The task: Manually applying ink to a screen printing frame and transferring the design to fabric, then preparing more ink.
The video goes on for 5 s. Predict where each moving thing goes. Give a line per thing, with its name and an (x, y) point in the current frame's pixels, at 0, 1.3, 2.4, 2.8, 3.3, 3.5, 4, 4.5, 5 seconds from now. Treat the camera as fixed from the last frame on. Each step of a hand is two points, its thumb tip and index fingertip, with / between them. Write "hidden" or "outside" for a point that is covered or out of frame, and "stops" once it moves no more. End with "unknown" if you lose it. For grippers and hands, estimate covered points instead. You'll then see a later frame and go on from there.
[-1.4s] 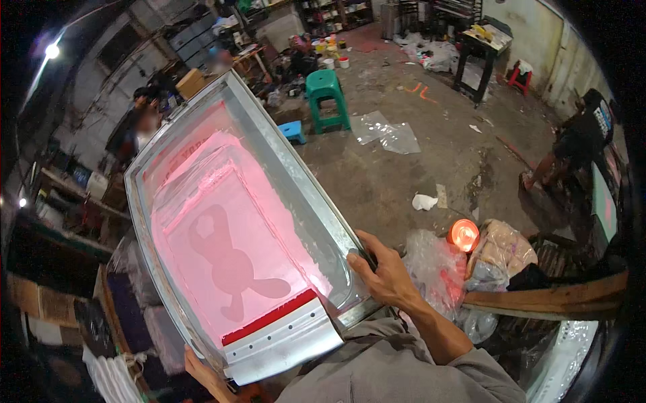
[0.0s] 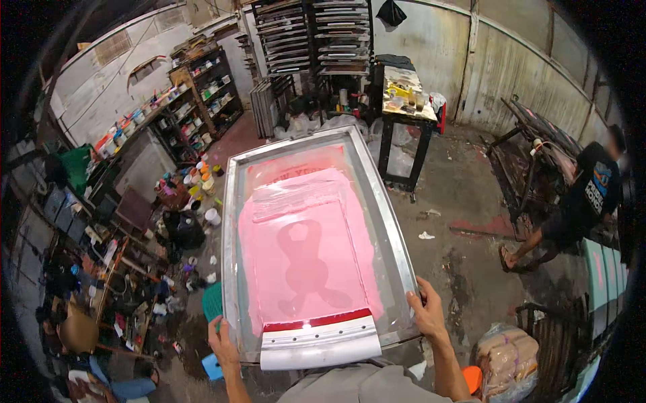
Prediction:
screen printing frame with pink ink and squeegee: (308, 247) (328, 231) (322, 227) (318, 158) (316, 150) (317, 160) stops
left hand: (222, 320)/(222, 317) (220, 304)/(226, 300) (219, 292)/(222, 290) (232, 192)/(229, 185) (242, 144)/(244, 146) (241, 139)/(247, 137) (228, 148)/(237, 150) (240, 274)/(248, 274) (241, 306)/(243, 315)
right hand: (409, 295)/(413, 282) (436, 295)/(443, 273) (434, 269)/(438, 249) (419, 161)/(411, 161) (396, 284)/(394, 281) (386, 327)/(384, 327) (378, 314)/(376, 313) (361, 192)/(336, 195) (344, 187)/(341, 200)

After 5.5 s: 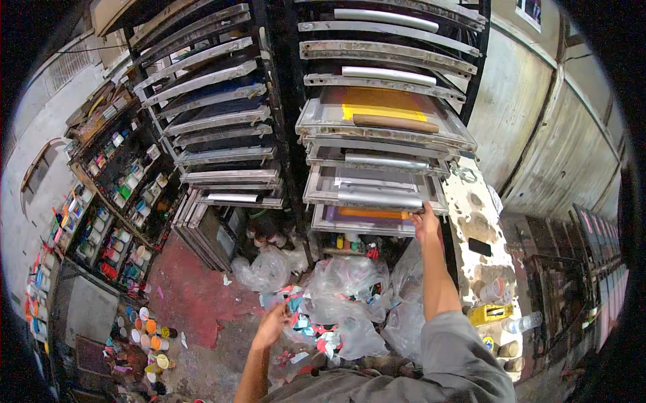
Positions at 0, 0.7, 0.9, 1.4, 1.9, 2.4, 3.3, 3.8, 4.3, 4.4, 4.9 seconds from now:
screen printing frame with white ink and squeegee: (376, 186) (370, 255) (370, 258) (371, 276) (355, 318) (290, 342) (253, 303) (256, 298) (240, 301) (238, 302) (252, 284)
left hand: (281, 301)/(286, 309) (289, 296)/(287, 297) (289, 301)/(288, 302) (291, 337)/(288, 338) (261, 376)/(263, 377) (213, 388)/(217, 388) (197, 345)/(201, 352) (202, 336)/(204, 340) (194, 336)/(197, 341) (193, 336)/(196, 341) (207, 314)/(207, 320)
right hand: (427, 202)/(420, 206) (423, 347)/(424, 337) (446, 330)/(437, 325) (458, 324)/(449, 329) (435, 384)/(424, 385) (364, 399)/(355, 402) (312, 344)/(313, 347) (308, 343)/(307, 347) (276, 351)/(274, 360) (275, 352)/(272, 361) (293, 330)/(295, 334)

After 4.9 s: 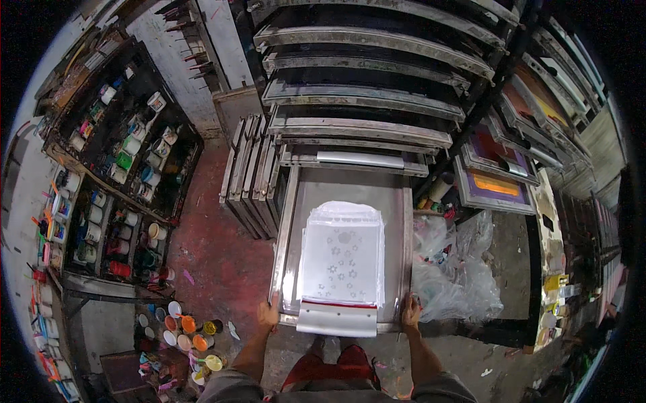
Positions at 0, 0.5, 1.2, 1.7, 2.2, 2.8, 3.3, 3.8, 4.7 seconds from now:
screen printing frame with white ink and squeegee: (343, 240) (346, 223) (347, 223) (352, 239) stops
tub of white ink: hidden hidden hidden hidden (66, 219) (66, 219) (71, 220) (74, 222) (123, 255)
orange-handled spatula: hidden hidden hidden hidden (60, 201) (60, 201) (67, 203) (70, 205) (124, 261)
left hand: (275, 294)/(267, 297) (284, 269)/(275, 274) (287, 264)/(279, 269) (279, 299)/(271, 297) (254, 359)/(255, 364) (98, 234)/(94, 245) (84, 215)/(77, 235) (87, 219)/(77, 236) (173, 261)/(137, 243)
right hand: (409, 298)/(403, 301) (407, 271)/(400, 279) (406, 264)/(399, 273) (405, 300)/(404, 302) (371, 333)/(368, 330) (277, 314)/(283, 311) (257, 311)/(263, 312) (259, 309)/(262, 312) (176, 269)/(174, 249)

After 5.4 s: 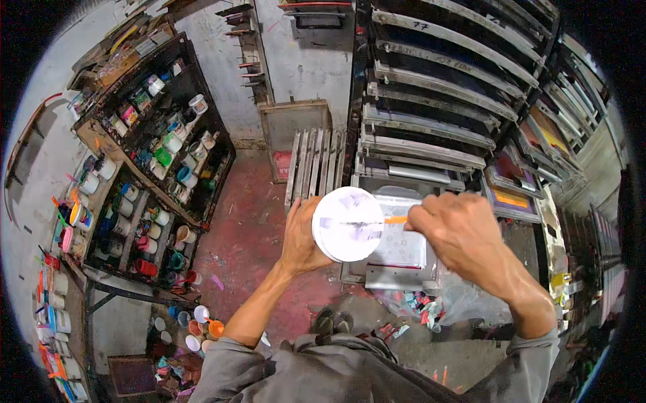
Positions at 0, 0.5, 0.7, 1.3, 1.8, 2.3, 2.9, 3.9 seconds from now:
tub of white ink: (346, 225) (355, 243) (368, 250) (418, 231) (404, 234) (382, 236) (338, 274) (347, 270)
orange-handled spatula: (389, 221) (392, 249) (407, 262) (464, 249) (457, 248) (428, 220) (405, 204) (426, 214)
left hand: (345, 253)/(323, 202) (348, 271)/(337, 219) (350, 269)/(341, 222) (383, 259)/(361, 224) (391, 263)/(367, 232) (379, 266)/(353, 244) (343, 303)/(307, 288) (348, 302)/(314, 284)
right hand: (422, 230)/(425, 225) (418, 258)/(426, 256) (427, 272)/(428, 273) (437, 269)/(436, 286) (452, 267)/(448, 280) (432, 239)/(427, 248) (407, 218)/(408, 215) (424, 230)/(427, 228)

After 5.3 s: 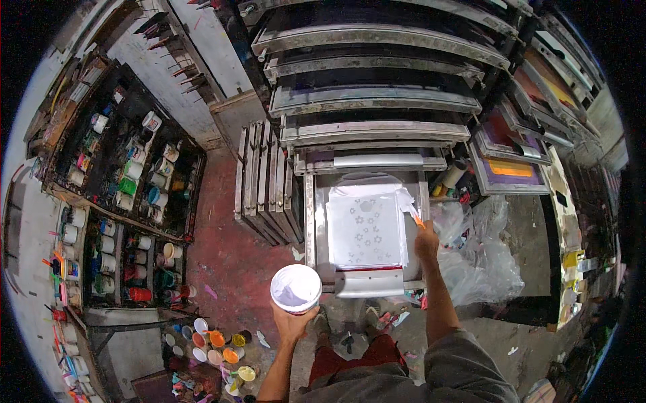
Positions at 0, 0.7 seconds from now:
orange-handled spatula: (414, 214) (360, 192)
right hand: (419, 226)/(421, 226) (368, 202)/(371, 197)

